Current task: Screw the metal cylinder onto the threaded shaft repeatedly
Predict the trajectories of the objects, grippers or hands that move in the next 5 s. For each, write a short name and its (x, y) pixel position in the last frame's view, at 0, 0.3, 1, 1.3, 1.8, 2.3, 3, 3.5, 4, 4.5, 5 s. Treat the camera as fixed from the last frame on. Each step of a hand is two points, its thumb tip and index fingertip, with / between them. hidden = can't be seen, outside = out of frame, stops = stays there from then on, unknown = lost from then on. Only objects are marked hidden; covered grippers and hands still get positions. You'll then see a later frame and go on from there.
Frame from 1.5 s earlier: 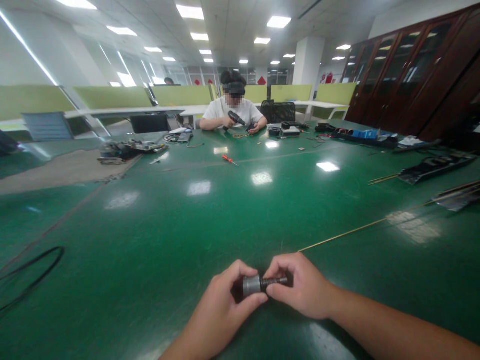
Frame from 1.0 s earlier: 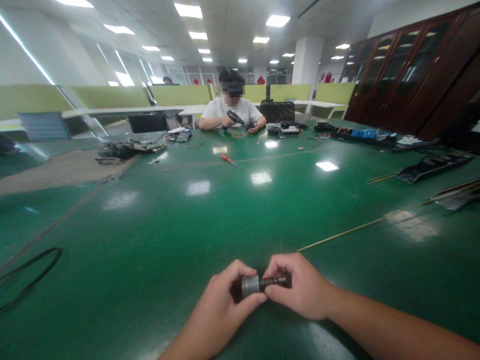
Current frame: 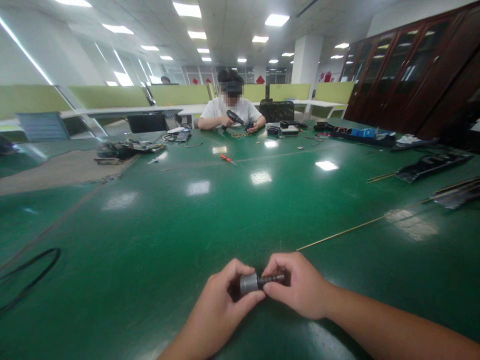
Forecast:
metal cylinder with dark threaded shaft: (256, 282) (255, 281) (255, 282) (255, 281) (254, 281) (254, 280) (252, 279) (251, 276) (249, 275) (246, 274) (245, 274)
left hand: (259, 292)/(254, 283) (259, 291)/(253, 281) (259, 290)/(253, 280) (259, 290)/(252, 280) (258, 290)/(252, 280) (258, 289)/(252, 279) (256, 287)/(249, 278) (255, 283)/(249, 276) (253, 281)/(247, 274) (250, 281)/(244, 273) (248, 279)/(242, 271)
right hand: (266, 290)/(267, 288) (267, 288)/(267, 286) (268, 287)/(268, 286) (269, 286)/(270, 284) (267, 285)/(271, 283) (268, 285)/(271, 283) (269, 283)/(271, 280) (269, 280)/(273, 277) stops

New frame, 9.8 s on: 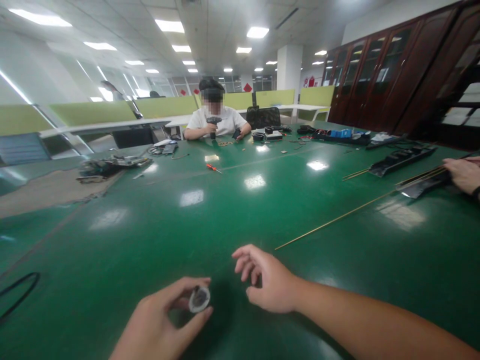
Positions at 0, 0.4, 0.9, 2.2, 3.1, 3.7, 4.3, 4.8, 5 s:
right hand: (246, 302)/(233, 263) (252, 290)/(240, 254) (248, 289)/(239, 273) (246, 284)/(247, 278) stops

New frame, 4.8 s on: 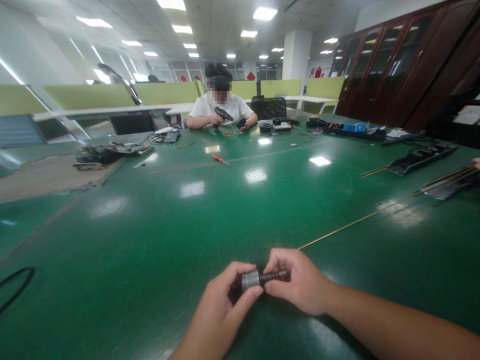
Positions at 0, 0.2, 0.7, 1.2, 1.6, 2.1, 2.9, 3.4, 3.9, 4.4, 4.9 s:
metal cylinder with dark threaded shaft: (258, 278) (258, 278) (257, 278) (257, 278) (258, 278) (257, 278) (254, 277) (252, 276) (252, 274) stops
left hand: (258, 286)/(259, 277) (258, 286)/(259, 277) (258, 285)/(258, 276) (258, 286)/(258, 278) (258, 285)/(258, 276) (258, 285)/(258, 276) (256, 283)/(254, 275) (253, 282)/(252, 274) (252, 279)/(251, 271) stops
right hand: (267, 290)/(271, 281) (267, 290)/(271, 281) (267, 290)/(272, 281) (267, 290)/(272, 280) (268, 290)/(273, 280) (269, 290)/(274, 280) (269, 287)/(274, 277) (268, 283)/(273, 276) stops

